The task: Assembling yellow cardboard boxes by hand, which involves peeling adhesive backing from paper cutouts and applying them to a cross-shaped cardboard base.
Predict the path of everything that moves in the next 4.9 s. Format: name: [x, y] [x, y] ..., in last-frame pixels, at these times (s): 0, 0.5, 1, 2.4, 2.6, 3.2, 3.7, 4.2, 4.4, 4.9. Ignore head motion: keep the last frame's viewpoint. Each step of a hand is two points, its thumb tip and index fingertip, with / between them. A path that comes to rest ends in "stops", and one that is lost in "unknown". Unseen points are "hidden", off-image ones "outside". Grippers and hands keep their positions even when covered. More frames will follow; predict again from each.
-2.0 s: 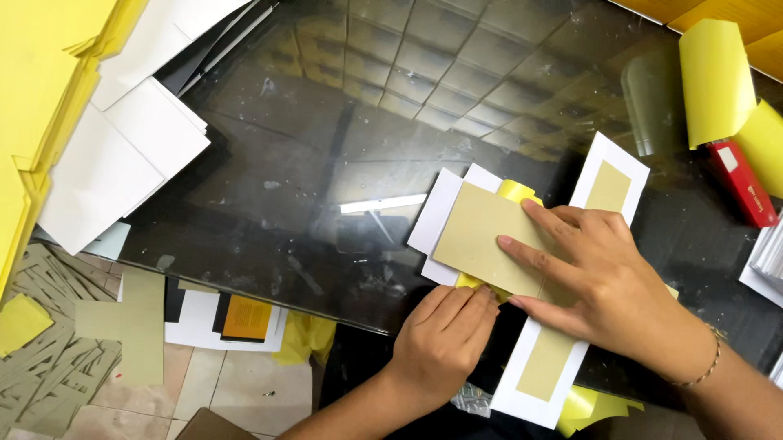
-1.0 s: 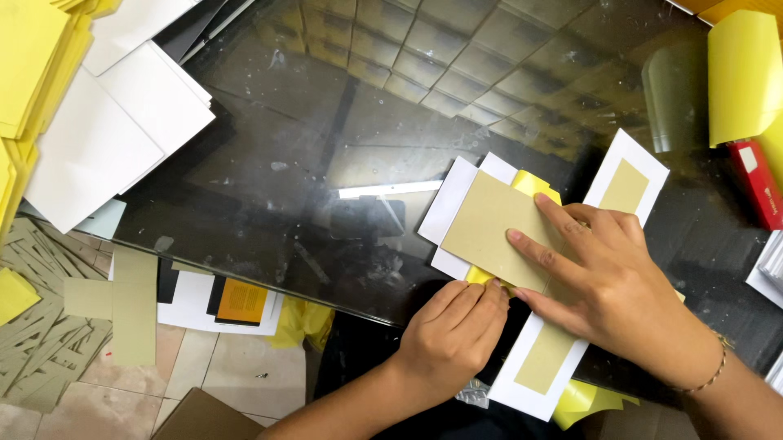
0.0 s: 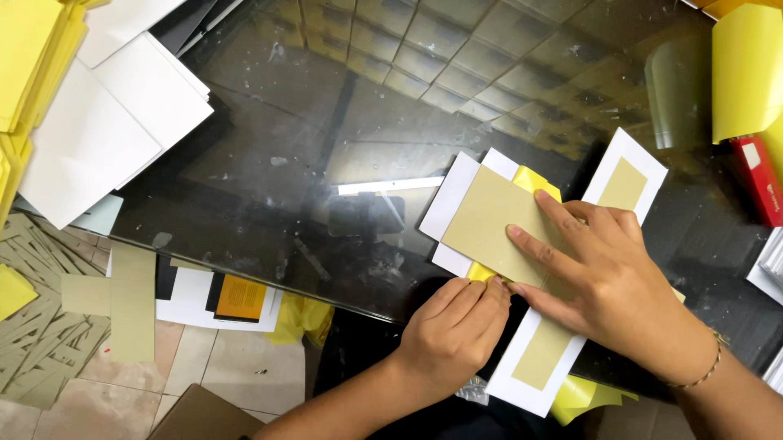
cross-shaped cardboard base: [579, 263] [579, 262] [578, 260] [578, 262] [579, 268] [567, 238] [566, 251] [582, 279] [574, 267] [573, 284]
white adhesive paper cutout: [473, 214] [474, 213] [474, 214] [491, 225] [495, 230] [494, 229] [496, 233] [494, 237] [485, 228] [488, 239]
yellow backing sheet: [513, 227] [511, 226] [510, 227] [516, 237] [516, 237] [470, 198] [634, 209] [722, 254] stops
left hand: [509, 289]/[503, 291] [504, 294]/[506, 291] [505, 301]/[507, 295] [435, 221]/[490, 199] [451, 224]/[489, 200] [464, 234]/[486, 198] [466, 236]/[488, 202] [472, 231]/[487, 209] [473, 235]/[481, 204] [474, 232]/[476, 208]
right hand: [514, 288]/[512, 234] [512, 290]/[511, 235] [514, 287]/[509, 237] [661, 217]/[648, 230] [659, 234]/[630, 246] [702, 255]/[696, 254] outside [574, 203]/[580, 180] [519, 182]/[522, 154] [511, 203]/[505, 208]

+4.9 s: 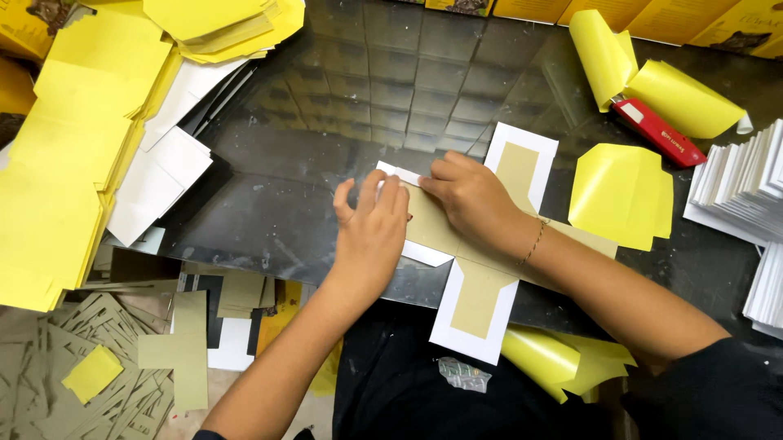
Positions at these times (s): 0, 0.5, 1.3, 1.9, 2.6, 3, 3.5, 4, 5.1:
cross-shaped cardboard base: [494, 237] [500, 243] [499, 250] [497, 244] [503, 240] [510, 240] [523, 242] [513, 244] [462, 207]
white adhesive paper cutout: [418, 215] [426, 218] [420, 228] [419, 220] [420, 221] [434, 221] [443, 218] [440, 222] [386, 226]
left hand: [407, 212]/[400, 192] [408, 218]/[411, 174] [409, 252]/[406, 245] [413, 243]/[403, 244] [358, 221]/[367, 203] [389, 217]/[395, 210] [449, 254]/[442, 220] [445, 282]/[414, 215] [217, 18]/[188, 25]
right hand: [427, 184]/[426, 190] [467, 217]/[456, 202] [432, 263]/[441, 260] [439, 242]/[456, 243] [481, 255]/[448, 254] [479, 264]/[450, 254] [489, 269]/[468, 267] [469, 268]/[452, 239] [433, 251]/[401, 233]

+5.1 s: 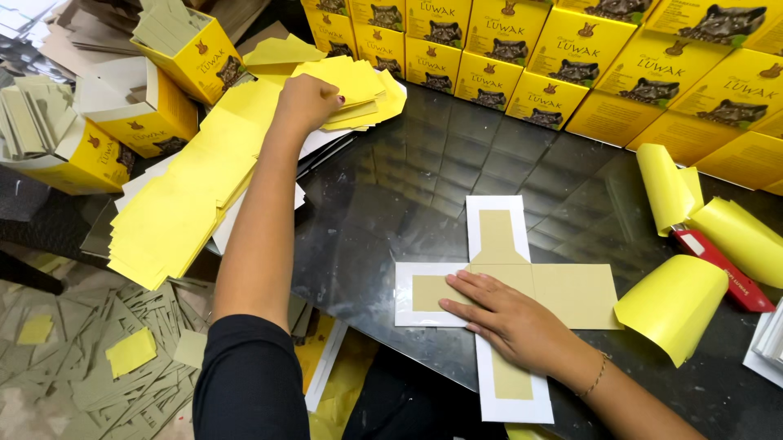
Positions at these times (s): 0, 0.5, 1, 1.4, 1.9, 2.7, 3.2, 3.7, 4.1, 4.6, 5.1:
white adhesive paper cutout: hidden [340, 62] [551, 303] [515, 330] [541, 349] [530, 350] [517, 338] [515, 340] stops
yellow backing sheet: [340, 83] [427, 173] [551, 303] [515, 330] [549, 345] [540, 345] [526, 344] [523, 346] stops
left hand: [338, 99]/[317, 103] [309, 88]/[318, 91] [502, 347]/[496, 317] [476, 336]/[480, 305] [496, 371]/[518, 351] [495, 394]/[516, 354] [501, 395]/[524, 361] [506, 392]/[519, 359] [499, 388]/[517, 359] [493, 386]/[510, 357] [495, 383]/[508, 355]
right hand: [467, 327]/[441, 303] [478, 321]/[465, 290] [586, 322]/[584, 286] [595, 334]/[593, 334] [514, 391]/[511, 380] [512, 391]/[506, 382] [517, 395]/[516, 395] [523, 389]/[516, 385] [520, 391]/[512, 380] [511, 396]/[508, 386] [516, 390]/[506, 377]

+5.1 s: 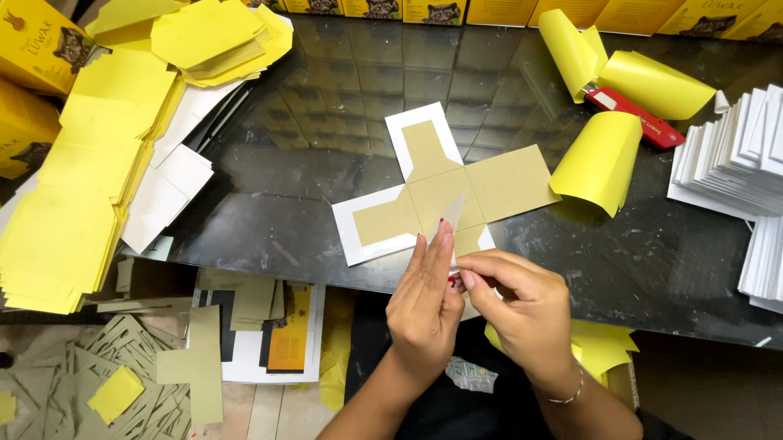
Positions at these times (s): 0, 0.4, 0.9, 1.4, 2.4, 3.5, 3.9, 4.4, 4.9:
cross-shaped cardboard base: [442, 199] [442, 199] [442, 199] [442, 199] [442, 199] [442, 199] [442, 199] [446, 220] [518, 244]
white adhesive paper cutout: [373, 224] [373, 224] [373, 224] [373, 224] [373, 224] [373, 224] [373, 224] [381, 266] [522, 323]
white adhesive paper cutout: [450, 231] [462, 243] [456, 244] [456, 246] [440, 239] [401, 208] [396, 212] [216, 189] [375, 175]
yellow backing sheet: [456, 232] [469, 232] [466, 234] [466, 236] [457, 220] [435, 195] [452, 207] [249, 172] [418, 182]
left hand: [444, 275]/[446, 242] [441, 283]/[443, 241] [430, 283]/[439, 241] [430, 283]/[439, 242] [426, 269]/[423, 241] [381, 241]/[402, 238] [358, 241]/[373, 236] [186, 228]/[195, 219] [343, 184]/[354, 183]
right hand: [464, 274]/[454, 266] [463, 279]/[450, 272] [454, 286]/[447, 275] [452, 284]/[446, 278] [446, 251]/[447, 257] [424, 213]/[436, 236] [476, 199]/[477, 214] [426, 288]/[415, 239] [512, 200]/[502, 172]

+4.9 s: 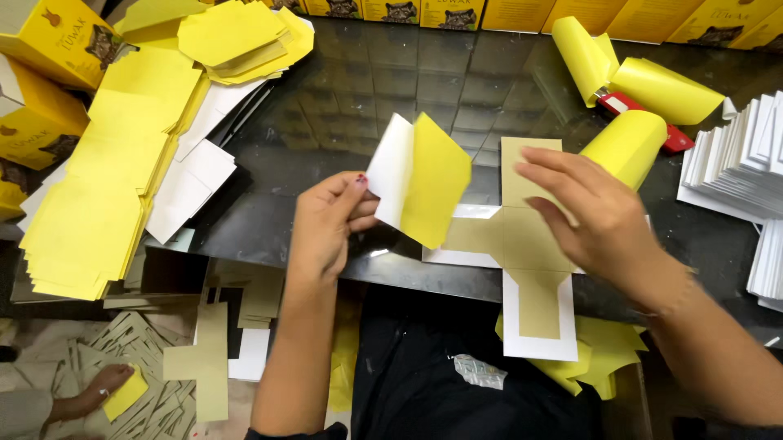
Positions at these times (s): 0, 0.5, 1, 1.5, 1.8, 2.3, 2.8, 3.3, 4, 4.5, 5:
cross-shaped cardboard base: [535, 237] [521, 243] [533, 240] [533, 240] [533, 240] [562, 207] [494, 235] [474, 208] [455, 220] stops
white adhesive paper cutout: [538, 313] [521, 321] [531, 314] [531, 314] [531, 314] [563, 276] [550, 287] [545, 215] [527, 213] [523, 211] [519, 213]
white adhesive paper cutout: [394, 171] [362, 180] [372, 183] [365, 185] [368, 186] [368, 189] [373, 195] [372, 203] [377, 207] stops
yellow backing sheet: [436, 178] [411, 183] [417, 193] [417, 194] [414, 192] [412, 197] [418, 200] [428, 223] stops
left hand: [363, 179]/[373, 179] [330, 184]/[339, 179] [339, 184]/[352, 170] [394, 217]/[403, 201] [400, 221]/[419, 201] [389, 242]/[417, 200] [412, 238]/[422, 233] [415, 239]/[413, 234] [393, 249]/[406, 248] [393, 249]/[406, 247] [395, 257]/[408, 252]
right hand: [529, 195]/[520, 168] [411, 188]/[403, 189] [438, 215]/[412, 210] [457, 207]/[446, 177] [557, 174]/[581, 151] [592, 104]/[582, 115] [440, 214]/[439, 162] [443, 236]/[429, 178] [427, 252]/[406, 202] stops

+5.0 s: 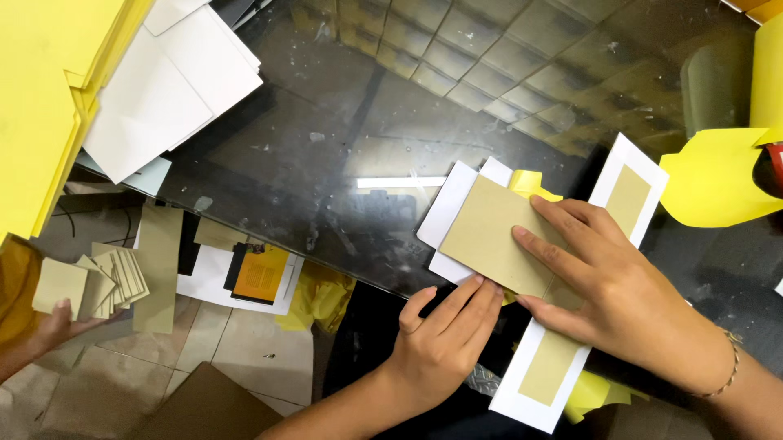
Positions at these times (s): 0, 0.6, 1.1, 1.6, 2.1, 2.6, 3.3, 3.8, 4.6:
cross-shaped cardboard base: [586, 281] [579, 278] [577, 276] [586, 267] [588, 273] [590, 279] [625, 280] [600, 275] [588, 279]
white adhesive paper cutout: [680, 306] [668, 304] [660, 304] [666, 291] [667, 300] [643, 303] [772, 332] [669, 284] [672, 309]
white adhesive paper cutout: [472, 221] [471, 221] [471, 223] [475, 221] [475, 225] [492, 234] [492, 229] [496, 235] [488, 240]
yellow backing sheet: [519, 236] [516, 235] [515, 238] [514, 231] [510, 229] [510, 229] [528, 240] [646, 218] [751, 302]
left hand: [491, 308]/[501, 296] [488, 300]/[495, 301] [486, 312]/[493, 313] [489, 311]/[503, 300] [500, 360]/[526, 323] [456, 234]/[492, 207] [462, 236]/[483, 199] [467, 238]/[487, 204] [486, 250]/[484, 212]
right hand: [521, 300]/[520, 231] [513, 299]/[512, 232] [511, 302]/[508, 234] [519, 296]/[515, 234] [518, 294]/[516, 233] [668, 259]/[669, 256] [665, 290]/[622, 259] outside [509, 200]/[515, 196]

